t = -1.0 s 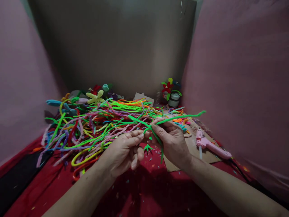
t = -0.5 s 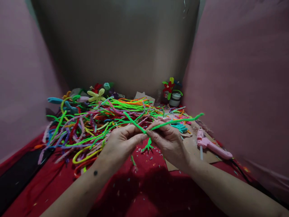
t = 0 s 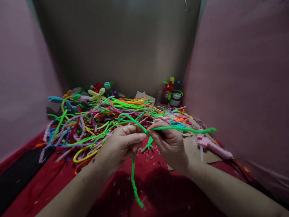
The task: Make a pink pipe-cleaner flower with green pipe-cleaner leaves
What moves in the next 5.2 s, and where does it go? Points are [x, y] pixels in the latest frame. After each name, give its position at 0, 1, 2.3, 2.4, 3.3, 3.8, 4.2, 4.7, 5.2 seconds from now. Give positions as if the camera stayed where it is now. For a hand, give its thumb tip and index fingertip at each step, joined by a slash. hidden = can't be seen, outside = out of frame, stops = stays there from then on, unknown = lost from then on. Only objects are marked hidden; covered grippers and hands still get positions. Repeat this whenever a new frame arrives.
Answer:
green pipe-cleaner leaf: [148, 133] [146, 131] [145, 135] [146, 134] [146, 132] [146, 131] [146, 131] [144, 129] [139, 128]
left hand: [147, 135]/[143, 141] [146, 131]/[144, 136] [145, 135]/[146, 134] [145, 134]/[146, 134] [146, 135]/[145, 135] [147, 134]/[144, 135] [145, 140]/[149, 138] [145, 133]/[143, 137] [140, 128]/[136, 133]
right hand: [151, 133]/[148, 134] [146, 134]/[147, 136] [146, 139]/[146, 141] [147, 137]/[146, 141] [149, 133]/[149, 137] [150, 133]/[148, 136] [150, 133]/[144, 133] [145, 126]/[145, 133] [142, 126]/[143, 128]

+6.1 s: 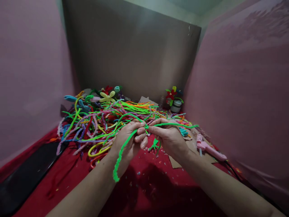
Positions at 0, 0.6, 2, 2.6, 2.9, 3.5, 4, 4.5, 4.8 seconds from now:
green pipe-cleaner leaf: [147, 127] [149, 123] [148, 131] [148, 128] [143, 132] [147, 132] [154, 130] [143, 130] [143, 128]
left hand: [146, 125]/[141, 127] [152, 124]/[149, 127] [150, 126]/[145, 135] [149, 124]/[143, 129] [139, 118]/[136, 121] [120, 109]/[125, 109] [155, 129]/[150, 137] [144, 123]/[142, 128] [144, 123]/[143, 128]
right hand: [150, 127]/[151, 128] [151, 124]/[152, 127] [157, 154]/[153, 164] [150, 137]/[152, 140] [148, 142]/[151, 145] [154, 138]/[153, 142] [153, 134]/[152, 141] [150, 148]/[142, 145] [151, 152]/[147, 149]

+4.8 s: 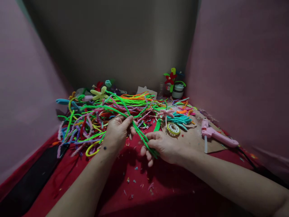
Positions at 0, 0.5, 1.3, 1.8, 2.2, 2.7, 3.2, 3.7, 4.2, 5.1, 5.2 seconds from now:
green pipe-cleaner leaf: [134, 124] [129, 121] [143, 126] [145, 126] [149, 124] [147, 129] [147, 131] [146, 133] [148, 138] [151, 133] [151, 132]
left hand: [135, 117]/[135, 123] [132, 115]/[130, 122] [146, 124]/[139, 130] [144, 122]/[140, 132] [147, 128]/[150, 127] [146, 131]/[142, 138] [148, 133]/[144, 138] [145, 138]/[141, 144] [152, 140]/[143, 150] [150, 136]/[148, 137] [146, 135]/[149, 131]
right hand: [147, 147]/[141, 145] [146, 148]/[142, 151] [142, 133]/[143, 133] [145, 130]/[147, 133] [149, 128]/[152, 129] [150, 133]/[152, 138] [151, 133]/[153, 141] [153, 136]/[155, 145] [154, 141]/[155, 152] [154, 134]/[158, 140] [154, 136]/[158, 138]

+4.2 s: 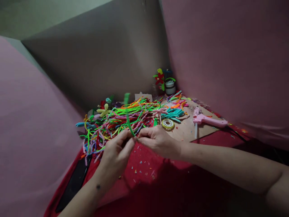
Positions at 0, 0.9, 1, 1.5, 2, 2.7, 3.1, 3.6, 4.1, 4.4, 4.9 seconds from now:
green pipe-cleaner leaf: [135, 137] [135, 133] [135, 133] [136, 132] [136, 133] [136, 127] [138, 131] [141, 134] [142, 135] [144, 135] [145, 134]
left hand: [138, 138]/[132, 146] [134, 136]/[134, 136] [131, 136]/[133, 132] [139, 133]/[135, 140] [136, 131]/[132, 138] [135, 124]/[131, 130] [136, 128]/[133, 133] [138, 132]/[136, 137] [136, 126]/[136, 131] [136, 126]/[138, 127] [136, 125]/[138, 126]
right hand: [141, 138]/[142, 146] [138, 133]/[142, 137] [138, 135]/[142, 136] [142, 136]/[141, 143] [137, 137]/[137, 142] [150, 135]/[156, 141] [157, 144]/[150, 137] [139, 130]/[143, 133] [138, 132]/[145, 136] [138, 129]/[140, 135] [138, 129]/[138, 134]

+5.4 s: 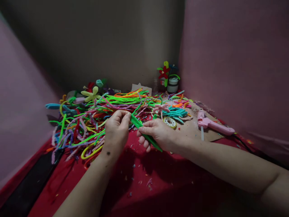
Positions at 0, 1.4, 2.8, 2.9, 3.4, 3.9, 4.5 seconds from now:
green pipe-cleaner leaf: [143, 129] [135, 126] [146, 129] [146, 128] [142, 121] [143, 123] [142, 124]
left hand: [132, 115]/[132, 118] [130, 113]/[125, 120] [142, 131]/[142, 135] [140, 127]/[140, 131] [138, 123]/[139, 123] [142, 125]/[143, 126] [144, 128]/[145, 132]
right hand: [139, 130]/[138, 135] [141, 134]/[139, 138] [143, 132]/[145, 136] [143, 119]/[144, 129] [145, 121]/[147, 124] [145, 122]/[148, 124] [148, 122]/[148, 127]

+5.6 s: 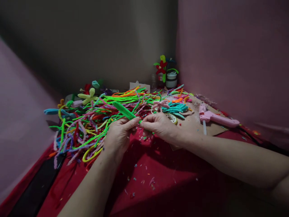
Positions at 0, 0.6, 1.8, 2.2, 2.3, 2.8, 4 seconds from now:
green pipe-cleaner leaf: [126, 112] [133, 122] [143, 106] [149, 115] [151, 119] stops
left hand: [142, 119]/[136, 124] [130, 114]/[128, 119] [146, 123]/[144, 129] [143, 129]/[143, 136] [140, 132]/[142, 137] [140, 127]/[141, 133] [129, 109]/[130, 110]
right hand: [140, 125]/[142, 133] [140, 133]/[142, 135] [147, 113]/[146, 120] [145, 121]/[146, 129] [141, 130]/[141, 137] [139, 135]/[143, 144] [139, 125]/[137, 130]

